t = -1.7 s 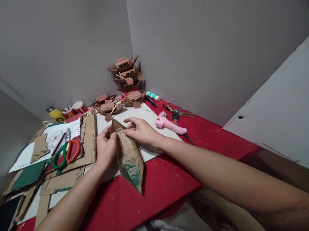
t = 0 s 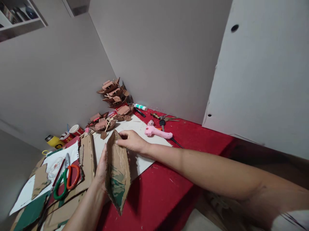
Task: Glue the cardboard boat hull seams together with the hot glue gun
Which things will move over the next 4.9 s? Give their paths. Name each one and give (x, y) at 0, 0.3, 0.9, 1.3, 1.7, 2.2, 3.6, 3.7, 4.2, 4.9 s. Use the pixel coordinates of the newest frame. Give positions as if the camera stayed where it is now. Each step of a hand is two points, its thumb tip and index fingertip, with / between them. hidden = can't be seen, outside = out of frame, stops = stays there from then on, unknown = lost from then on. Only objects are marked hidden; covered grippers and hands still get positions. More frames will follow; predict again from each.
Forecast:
cardboard boat hull: (118, 171) (117, 176) (122, 171) (125, 175) (126, 181) (125, 164) (110, 157) (108, 155) (108, 155) (123, 168)
right hand: (117, 143)/(118, 144) (118, 146)/(119, 146) (120, 143)/(121, 144) (121, 147)/(120, 147) (121, 150)/(121, 150) (119, 140)/(118, 139) (116, 140)/(115, 139) (116, 143)/(115, 143) (113, 151)/(112, 146) (117, 140)/(117, 142)

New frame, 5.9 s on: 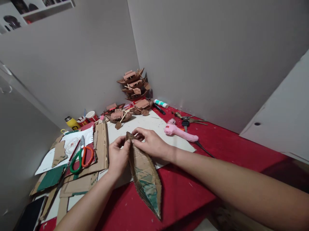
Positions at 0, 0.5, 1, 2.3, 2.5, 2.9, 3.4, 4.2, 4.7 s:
cardboard boat hull: (145, 175) (142, 159) (119, 137) (146, 161) (146, 165) (144, 166) (135, 155) (144, 165) (144, 169)
left hand: (132, 140)/(132, 138) (122, 136)/(121, 135) (105, 137)/(102, 135) (134, 138)/(158, 144) (133, 139)/(156, 147) (134, 138)/(157, 149) (124, 135)/(143, 142) (133, 138)/(132, 136) (132, 138)/(132, 133)
right hand: (133, 141)/(131, 139) (133, 139)/(130, 133) (133, 138)/(132, 127) (138, 120)/(133, 129) unknown

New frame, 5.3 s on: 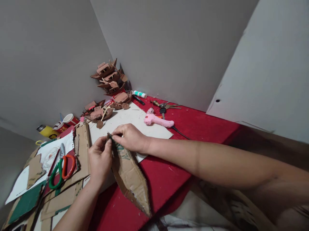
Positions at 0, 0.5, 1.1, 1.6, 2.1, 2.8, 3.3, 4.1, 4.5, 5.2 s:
cardboard boat hull: (130, 175) (127, 167) (122, 171) hidden hidden (93, 164) (92, 165) (93, 163) (94, 163) (121, 163)
pink hot glue gun: (156, 119) (156, 119) (153, 112) (132, 110) (135, 118) (134, 120) stops
left hand: (112, 140)/(113, 138) (112, 142)/(110, 142) (109, 142)/(107, 141) unknown
right hand: (114, 138)/(112, 142) (146, 115)/(148, 114) (151, 114)/(153, 116) (121, 124)/(129, 131) (128, 124)/(136, 136) (125, 123)/(135, 135) (125, 122)/(135, 135) (125, 127)/(137, 136) (125, 124)/(136, 135) (126, 124)/(116, 125)

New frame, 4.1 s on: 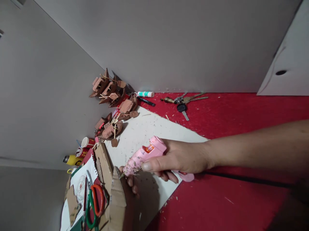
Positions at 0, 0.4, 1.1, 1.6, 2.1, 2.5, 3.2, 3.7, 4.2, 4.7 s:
cardboard boat hull: (119, 207) (120, 206) (151, 196) (162, 200) (164, 205) (156, 199) (175, 215) (175, 218) (178, 225) (179, 221)
pink hot glue gun: (149, 153) (148, 151) (148, 148) (145, 161) (147, 166) (151, 134) (166, 134) stops
left hand: (118, 166)/(124, 185) (120, 167)/(126, 179) (122, 166)/(117, 163) (128, 165)/(126, 165) (129, 166)/(128, 166) (126, 167)/(123, 165) (139, 171)/(141, 171) (141, 171)/(144, 173) (141, 171)/(143, 175) (138, 171)/(141, 170)
right hand: (140, 169)/(161, 176) (139, 165)/(159, 172) (140, 163)/(129, 160) (141, 172)/(157, 170) (144, 176)/(157, 173) (148, 141)/(160, 138) (141, 165)/(142, 166) (142, 166)/(144, 170) (141, 167)/(142, 172) (140, 168)/(140, 170)

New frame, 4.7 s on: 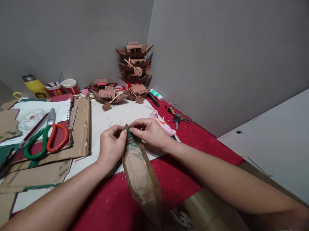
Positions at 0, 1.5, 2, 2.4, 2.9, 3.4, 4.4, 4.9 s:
cardboard boat hull: (141, 175) (140, 171) (139, 172) (139, 171) (134, 156) (138, 161) (142, 160) (141, 161)
left hand: (128, 130)/(130, 132) (130, 132)/(132, 133) (129, 133)/(133, 135) (128, 126)/(128, 131) (124, 124)/(122, 124) (129, 132)/(128, 129) (131, 129)/(129, 126) (132, 128)/(130, 125)
right hand: (131, 130)/(127, 132) (135, 132)/(133, 136) (134, 133)/(132, 139) (134, 131)/(133, 134) (137, 124)/(134, 127) (131, 125)/(129, 128) (133, 130)/(131, 132) (132, 128)/(132, 132)

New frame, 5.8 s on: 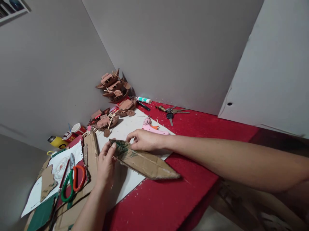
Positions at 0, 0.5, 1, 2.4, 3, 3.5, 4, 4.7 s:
cardboard boat hull: (144, 163) (145, 167) (130, 169) (135, 166) (132, 171) (133, 172) (134, 167) (132, 161)
left hand: (116, 144)/(116, 140) (122, 158)/(121, 154) (106, 173)/(105, 167) (120, 163)/(121, 171) (119, 166)/(117, 174) (117, 166)/(119, 172) (121, 165)/(121, 169) (109, 165)/(110, 159)
right hand: (133, 149)/(126, 149) (131, 153)/(128, 156) (139, 146)/(130, 146) (138, 146)/(140, 150) (125, 162)/(125, 161) (124, 160)/(125, 163) (137, 152)/(134, 152) (125, 144)/(121, 139)

